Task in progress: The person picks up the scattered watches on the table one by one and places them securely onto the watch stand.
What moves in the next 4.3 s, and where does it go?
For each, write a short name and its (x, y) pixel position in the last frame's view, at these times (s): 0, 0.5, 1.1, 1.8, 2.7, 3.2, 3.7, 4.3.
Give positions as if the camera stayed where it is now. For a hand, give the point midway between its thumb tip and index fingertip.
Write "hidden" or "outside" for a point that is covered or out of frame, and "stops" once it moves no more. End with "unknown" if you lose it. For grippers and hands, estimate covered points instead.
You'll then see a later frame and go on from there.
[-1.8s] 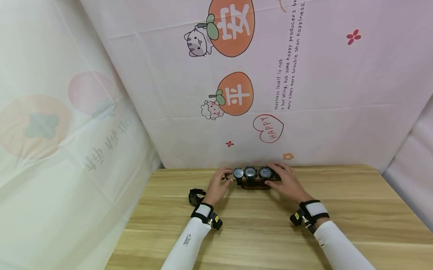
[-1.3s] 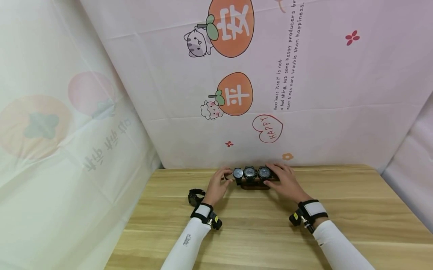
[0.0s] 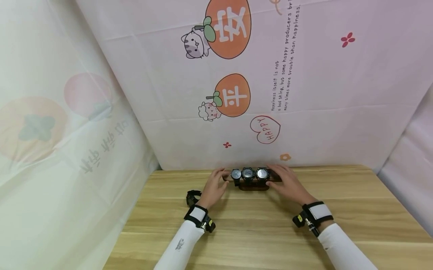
black wristwatch: (193, 198) (193, 198) (193, 198) (197, 199) (200, 201) (206, 203) (216, 203) (229, 206)
left hand: (233, 178) (229, 181) (216, 190) (202, 196) (205, 199) (212, 200) (222, 201) (234, 202)
right hand: (271, 174) (273, 177) (270, 189) (267, 194) (266, 198) (265, 198) (261, 199) (256, 203)

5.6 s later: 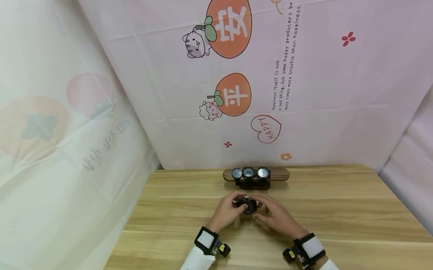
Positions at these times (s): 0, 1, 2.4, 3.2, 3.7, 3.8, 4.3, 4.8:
black wristwatch: (248, 205) (254, 202) (254, 201) (254, 200) (254, 201) stops
right hand: (256, 206) (261, 203) (263, 202) (263, 201) (262, 201) stops

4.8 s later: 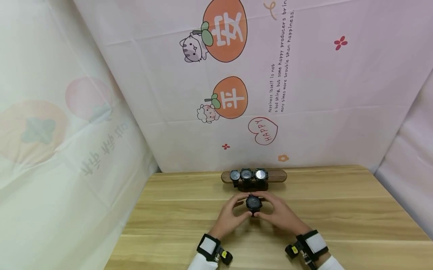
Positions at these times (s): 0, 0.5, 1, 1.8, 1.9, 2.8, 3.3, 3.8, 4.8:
black wristwatch: (254, 204) (254, 204) (256, 203) (258, 202) (259, 201) (271, 194) (276, 191) (281, 189) (290, 185)
left hand: (254, 204) (244, 192) (234, 181) stops
right hand: (257, 204) (258, 204) (259, 204) (261, 202) (263, 201) (274, 193) (279, 191) unknown

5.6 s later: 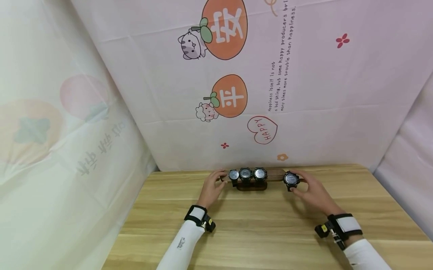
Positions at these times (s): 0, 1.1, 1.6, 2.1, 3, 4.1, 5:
black wristwatch: (291, 180) (289, 176) (287, 175) (286, 175) (281, 174) (275, 174) (273, 174)
right hand: (295, 180) (293, 176) (292, 175) (291, 175) (285, 173) (278, 174) (277, 173)

